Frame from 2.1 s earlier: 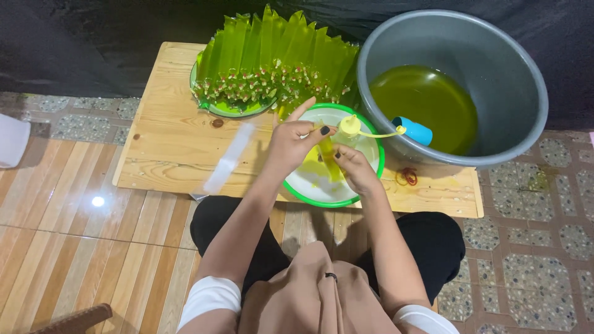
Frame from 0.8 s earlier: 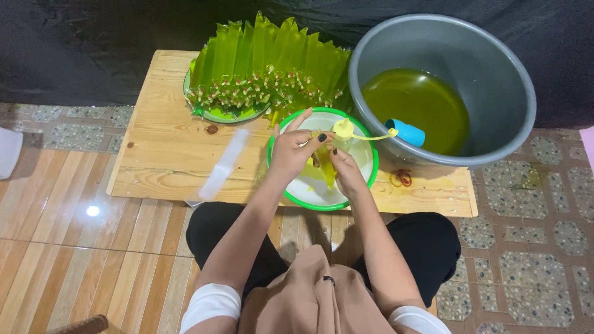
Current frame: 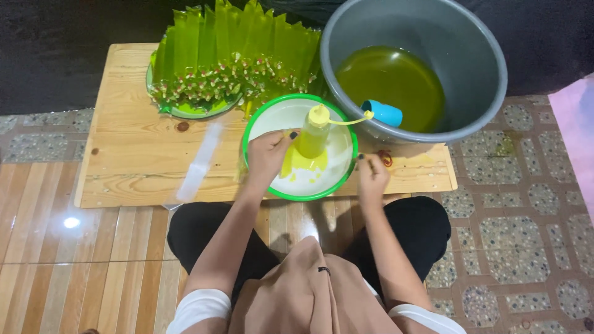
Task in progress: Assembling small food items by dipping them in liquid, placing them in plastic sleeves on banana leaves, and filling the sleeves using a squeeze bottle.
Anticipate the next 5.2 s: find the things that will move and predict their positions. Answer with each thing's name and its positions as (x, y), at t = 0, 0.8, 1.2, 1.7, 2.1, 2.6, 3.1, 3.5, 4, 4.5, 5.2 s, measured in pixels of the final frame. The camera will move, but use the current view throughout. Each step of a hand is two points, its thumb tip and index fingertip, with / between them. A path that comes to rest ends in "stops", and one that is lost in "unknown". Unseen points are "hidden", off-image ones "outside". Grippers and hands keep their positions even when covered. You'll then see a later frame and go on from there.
plastic sleeve filled with yellow-green liquid: (287, 160) (288, 162) (294, 164) (298, 165) (302, 162) (295, 163) (298, 164) (293, 170) stops
red rubber band: hidden (389, 157) (376, 161) (318, 152) (319, 159) (307, 155) hidden hidden hidden hidden (291, 161)
left hand: (287, 138)/(284, 154) (288, 141)/(289, 156) (298, 143)/(300, 160) (301, 150)/(301, 162) (297, 153)/(302, 152) (293, 149)/(295, 165) (296, 152)/(299, 140) (292, 154)/(301, 150) (289, 157)/(289, 159) (285, 161)/(285, 158) (289, 164)/(293, 151)
right hand: (360, 158)/(355, 162) (394, 157)/(398, 156) (376, 163)/(375, 157) (314, 154)/(315, 150) (326, 146)/(317, 144) (312, 150)/(312, 143) (294, 159)/(296, 151) (301, 159)/(300, 156) (298, 165)/(302, 160) (299, 168)/(300, 164) (303, 163)/(301, 159)

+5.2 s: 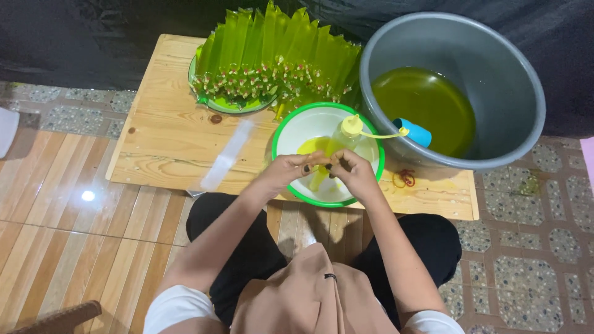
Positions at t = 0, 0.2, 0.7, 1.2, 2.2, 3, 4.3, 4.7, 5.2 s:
plastic sleeve filled with yellow-green liquid: (318, 176) (316, 175) (316, 177) (314, 174) (317, 171) (309, 189) (341, 180) (343, 176) (314, 160)
red rubber band: (320, 164) (320, 158) (325, 162) (329, 165) hidden (337, 154) hidden (327, 142) (326, 148)
left hand: (319, 167)/(323, 154) (329, 175)/(322, 150) (328, 166)/(325, 153) (311, 161)/(317, 159) (316, 149)/(310, 155) (315, 153)/(304, 162) (320, 149)/(320, 159) (313, 145)/(309, 157) (307, 128)/(305, 138)
right hand: (330, 168)/(329, 164) (330, 165)/(328, 164) (329, 164)/(319, 167) (347, 172)/(341, 171) (332, 185)/(327, 179) (358, 150)/(353, 157) (322, 162)/(310, 143) (340, 145)/(334, 141) (335, 163)/(328, 164)

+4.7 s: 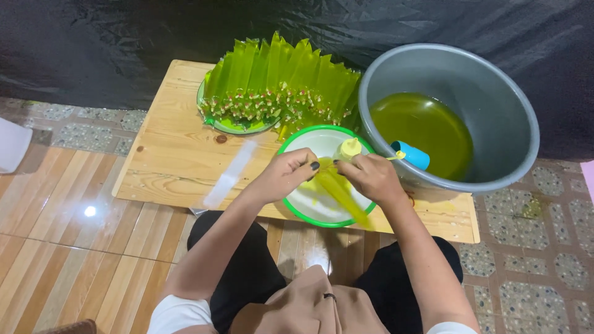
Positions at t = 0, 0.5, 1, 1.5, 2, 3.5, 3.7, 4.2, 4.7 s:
plastic sleeve filled with yellow-green liquid: (343, 197) (316, 180) (315, 186) (317, 189) (317, 192) stops
red rubber band: (329, 164) (328, 170) (328, 175) (326, 175) (324, 175) (320, 179) (321, 180) (325, 183) (329, 186)
left hand: (315, 166)/(312, 177) (310, 150)/(308, 159) (316, 165)/(312, 171) (316, 170)/(313, 177) (315, 179)/(315, 183) (315, 187)/(318, 176) (315, 187)/(313, 167) (327, 202)/(323, 178) (319, 182)/(319, 178)
right hand: (341, 167)/(335, 163) (336, 184)/(329, 185) (340, 181)/(340, 184) (330, 201)/(341, 183) (329, 187)/(354, 154) (323, 180)/(332, 173) (323, 183)/(333, 177) (324, 186)/(315, 187) (336, 188)/(336, 188)

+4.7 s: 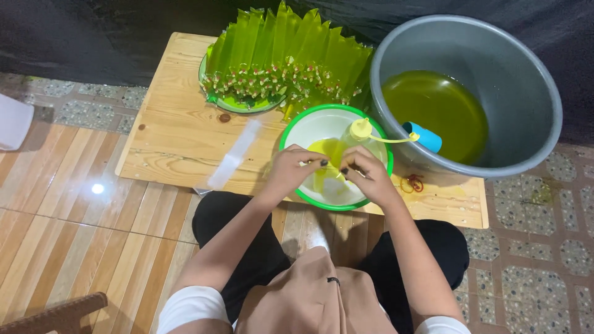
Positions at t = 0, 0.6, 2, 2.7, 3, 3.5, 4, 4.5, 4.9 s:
left hand: (323, 163)/(324, 160) (318, 163)/(321, 162) (310, 172)/(313, 170) (324, 170)/(323, 158) (326, 184)/(328, 163) (320, 165)/(325, 163) (317, 162)/(319, 163) (315, 160)/(319, 162) (323, 169)/(332, 166)
right hand: (341, 170)/(341, 170) (345, 186)/(342, 166) (326, 175)/(323, 166) (333, 167)/(348, 167) (331, 170)/(320, 172) (338, 180)/(340, 184) (343, 175)/(336, 165) (343, 177)/(349, 146) (327, 180)/(351, 137)

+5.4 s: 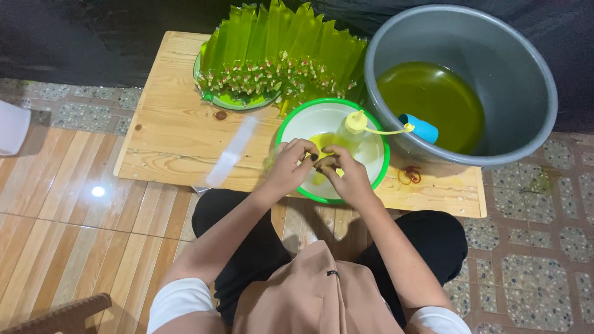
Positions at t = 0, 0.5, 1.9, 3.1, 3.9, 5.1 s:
left hand: (316, 157)/(318, 158) (307, 175)/(322, 176) (315, 164)/(313, 154) (310, 162)/(317, 156) (316, 159)/(317, 159) (309, 148)/(309, 146)
right hand: (323, 170)/(324, 151) (329, 162)/(331, 158) (326, 162)/(326, 159) (316, 167)/(317, 155) (315, 170)/(321, 157) (346, 182)/(342, 180)

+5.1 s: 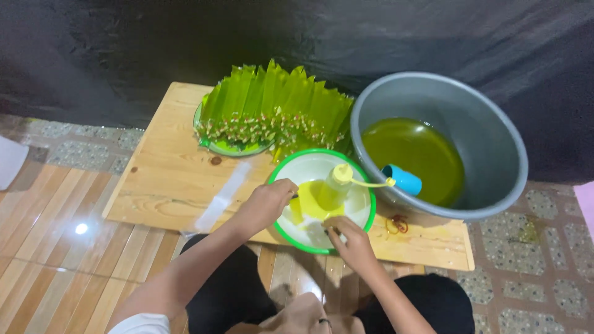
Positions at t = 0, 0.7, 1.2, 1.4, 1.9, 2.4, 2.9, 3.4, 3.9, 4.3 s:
plastic sleeve filled with yellow-green liquid: (296, 210) (335, 120) (338, 118) (337, 116) (333, 120) stops
left hand: (292, 194)/(292, 192) (331, 107)/(334, 102) (331, 141)/(336, 135) (332, 136)/(335, 135) (324, 136)/(336, 127) (230, 165)/(235, 161) (251, 194)/(255, 182) (247, 179)/(248, 178) (242, 179)/(246, 184) (229, 198)/(240, 187)
right hand: (328, 229)/(324, 226) (336, 237)/(334, 226) (334, 236)/(332, 224) (333, 236)/(332, 224) (332, 236)/(329, 227) (329, 240)/(326, 231) (326, 241)/(321, 233) (319, 235)/(312, 233) (241, 200)/(252, 189) (251, 178)/(257, 182)

